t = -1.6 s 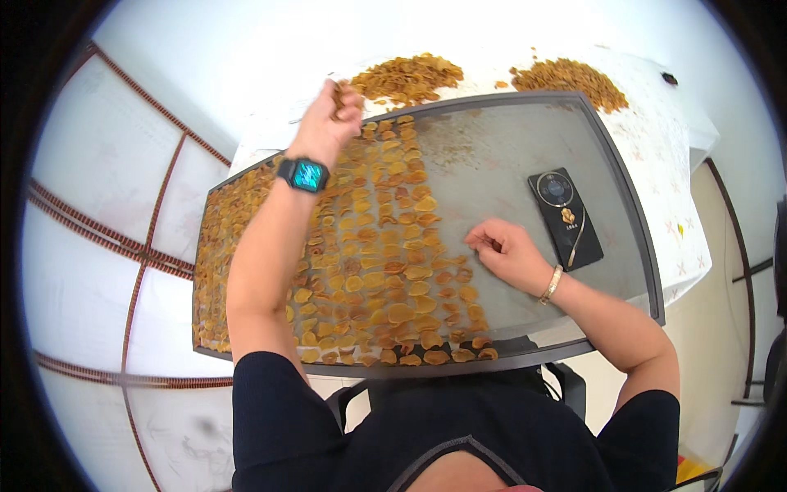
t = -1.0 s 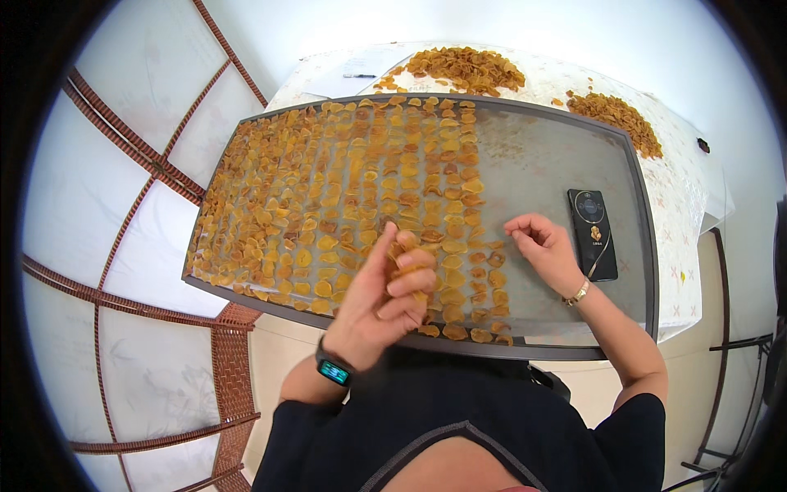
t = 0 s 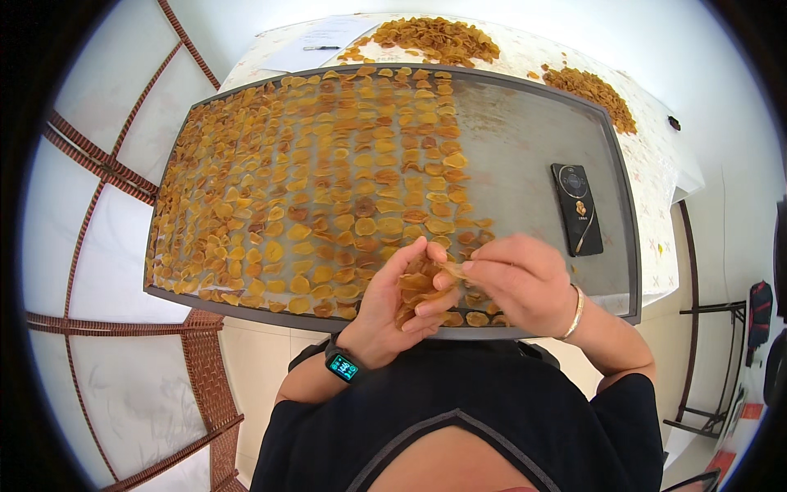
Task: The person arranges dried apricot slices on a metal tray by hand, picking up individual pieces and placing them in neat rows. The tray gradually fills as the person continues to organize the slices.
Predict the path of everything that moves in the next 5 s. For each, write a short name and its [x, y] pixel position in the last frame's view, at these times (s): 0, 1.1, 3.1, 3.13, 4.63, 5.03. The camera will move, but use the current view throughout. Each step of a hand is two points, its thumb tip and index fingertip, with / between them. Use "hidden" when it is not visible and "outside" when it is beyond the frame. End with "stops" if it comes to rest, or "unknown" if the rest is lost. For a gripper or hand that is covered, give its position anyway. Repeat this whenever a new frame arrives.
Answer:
handful of dried apricot slices: [417, 289] [401, 295] [418, 286] [418, 286] [420, 290] [413, 292]
dried apricot slice: [453, 268] [484, 208] stops
left hand: [416, 238]/[437, 259] [400, 248]/[415, 268] [413, 250]/[433, 233] [413, 249]/[434, 232] [412, 253]/[443, 230] [409, 255]/[428, 238]
right hand: [480, 277]/[472, 264] [498, 206]/[499, 207] [462, 270]/[453, 259] [461, 270]/[452, 259] [454, 291]/[448, 269] [493, 207]/[498, 187]

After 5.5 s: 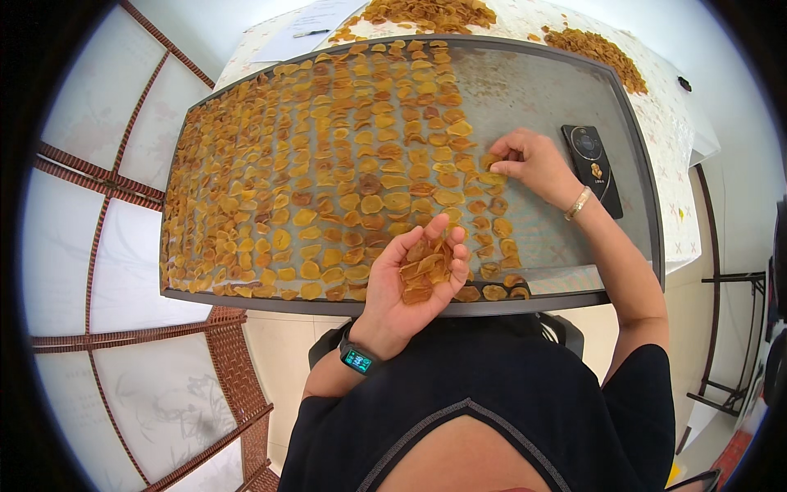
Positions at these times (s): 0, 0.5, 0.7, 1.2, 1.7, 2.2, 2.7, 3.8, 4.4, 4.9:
dried apricot slice: hidden hidden hidden hidden hidden [467, 249] [491, 140] [486, 149] stops
left hand: [415, 230]/[439, 216] [418, 230]/[444, 217] [417, 230]/[449, 212] [419, 227]/[457, 197] [421, 224]/[457, 193] [417, 227]/[450, 193] [414, 228]/[446, 197] [421, 227]/[446, 193] [421, 231]/[454, 200] [423, 231]/[455, 203]
right hand: [495, 167]/[497, 154] [494, 162]/[491, 155] [493, 163]/[489, 155] [471, 254]/[462, 238] [461, 281]/[453, 269] [491, 235]/[496, 228] [508, 141]/[510, 141] [501, 165]/[493, 160] [447, 262]/[443, 253] [448, 260]/[452, 254]

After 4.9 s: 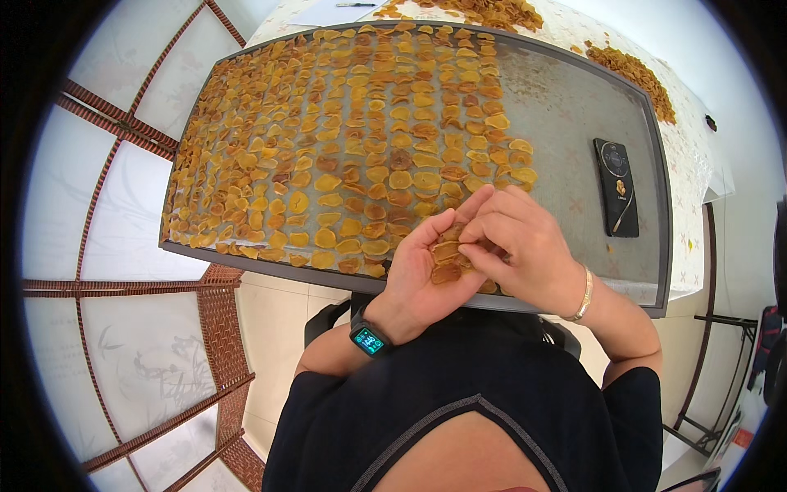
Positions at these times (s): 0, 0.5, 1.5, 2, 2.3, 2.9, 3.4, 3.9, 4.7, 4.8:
dried apricot slice: hidden [481, 222] [516, 134] stops
dried apricot slice: hidden hidden hidden hidden hidden [475, 261] [528, 110] [516, 122] stops
right hand: [474, 248]/[480, 242] [497, 214]/[503, 209] [530, 133]/[533, 133] [518, 173]/[512, 168] [493, 256]/[487, 245] [495, 261]/[494, 250] [539, 112]/[539, 112] [529, 122]/[529, 121] [526, 142]/[520, 134] [514, 177]/[506, 164]

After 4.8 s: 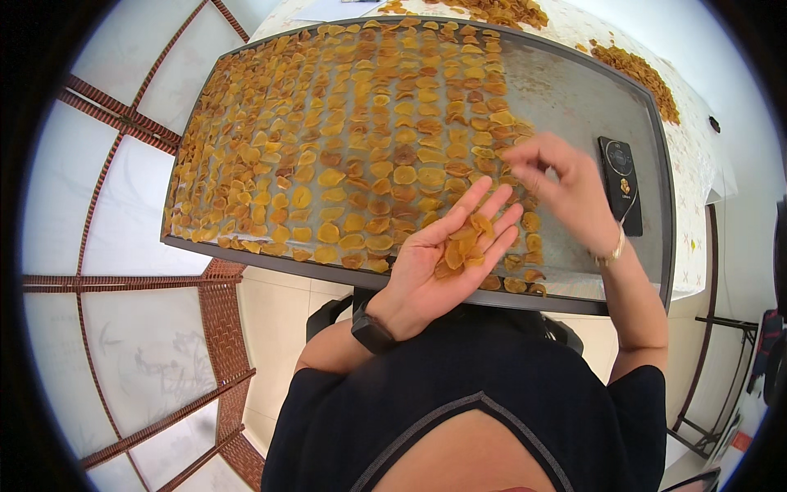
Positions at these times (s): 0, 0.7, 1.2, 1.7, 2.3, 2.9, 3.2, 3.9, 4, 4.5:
handful of dried apricot slices: [462, 248] [459, 259] [459, 253] [451, 250] [452, 252] [460, 254] [466, 255] [452, 266] [451, 265] [459, 248]
dried apricot slice: hidden [457, 236] [510, 142] [524, 110] stops
dried apricot slice: hidden hidden hidden hidden hidden hidden hidden [462, 261] [462, 261] [525, 102]
left hand: [462, 206]/[489, 179] [451, 213]/[485, 210] [460, 215]/[494, 202] [458, 218]/[484, 206] [459, 217]/[485, 207] [452, 207]/[499, 194] [450, 206]/[499, 196] [448, 210]/[491, 207] [448, 211]/[491, 207] [453, 203]/[498, 188]
right hand: [519, 173]/[511, 160] [479, 235]/[479, 229] [516, 143]/[515, 146] [528, 104]/[533, 112] [525, 106]/[531, 109] [529, 115]/[527, 108] [500, 228]/[487, 211] [484, 258]/[479, 244] [485, 260]/[481, 247] [538, 117]/[541, 115]

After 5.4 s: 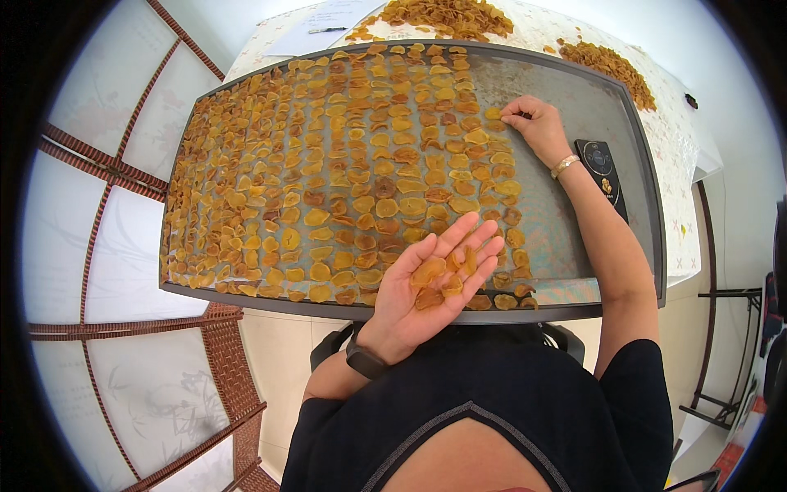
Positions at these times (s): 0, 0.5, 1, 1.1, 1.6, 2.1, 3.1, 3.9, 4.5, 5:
handful of dried apricot slices: [441, 277] [443, 277] [447, 284] [448, 284] [451, 289] [428, 291] [422, 290] [442, 276] [455, 281] [441, 269]
dried apricot slice: [428, 271] [430, 270] [442, 270] [442, 272] [452, 250] [495, 99] [488, 102] stops
brownish dried apricot slice: [428, 299] [432, 298] [445, 301] [445, 302] [439, 302] hidden hidden [427, 297] [437, 305] [436, 307]
left hand: [432, 235]/[475, 215] [434, 231]/[475, 207] [434, 235]/[470, 228] [434, 236]/[470, 230] [437, 232]/[472, 226] [433, 238]/[452, 247] [427, 238]/[447, 246] [413, 228]/[459, 199] [414, 231]/[474, 205] [418, 232]/[475, 206]
right hand: [505, 118]/[506, 115] [514, 116]/[507, 110] [470, 276]/[460, 263] [467, 278]/[459, 263] [475, 249]/[469, 229] [505, 103]/[507, 96] [498, 102]/[499, 95] [499, 147]/[490, 135] [466, 312]/[448, 289] [459, 309]/[449, 296]

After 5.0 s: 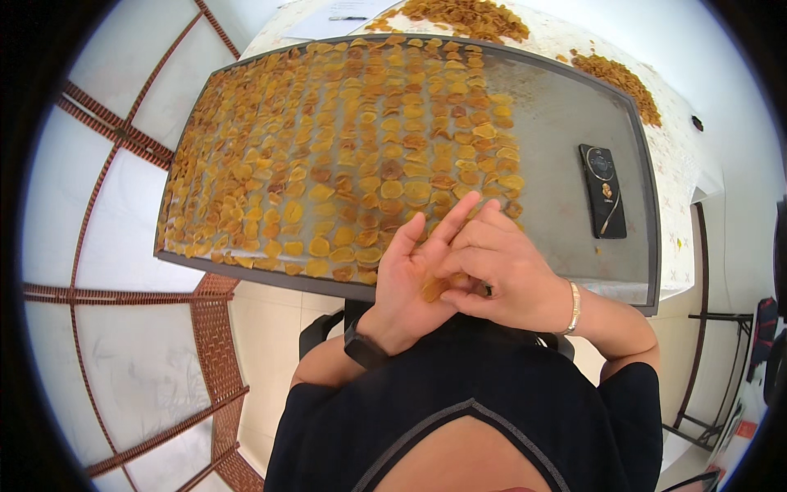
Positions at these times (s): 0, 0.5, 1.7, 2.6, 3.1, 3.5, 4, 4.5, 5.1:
handful of dried apricot slices: [443, 252] [431, 241] hidden [407, 247] [439, 250] [420, 246] [408, 242] [414, 243] [421, 244]
brownish dried apricot slice: [435, 288] [482, 146] [506, 96] [499, 90] stops
dried apricot slice: hidden hidden hidden [389, 229] [428, 231] [515, 87] [502, 81] [499, 85] [482, 76]
left hand: [423, 213]/[481, 194] [408, 209]/[446, 194] [350, 228]/[360, 215] [367, 209]/[417, 187] [399, 207]/[452, 192] [396, 204]/[448, 189] [388, 203]/[438, 187] unknown
right hand: [457, 293]/[449, 277] [496, 160]/[499, 141] [512, 96]/[514, 94] [432, 229]/[418, 215] [466, 241]/[454, 226] [518, 92]/[519, 88] [507, 78]/[511, 81] [504, 81]/[511, 85] [459, 175]/[450, 164]

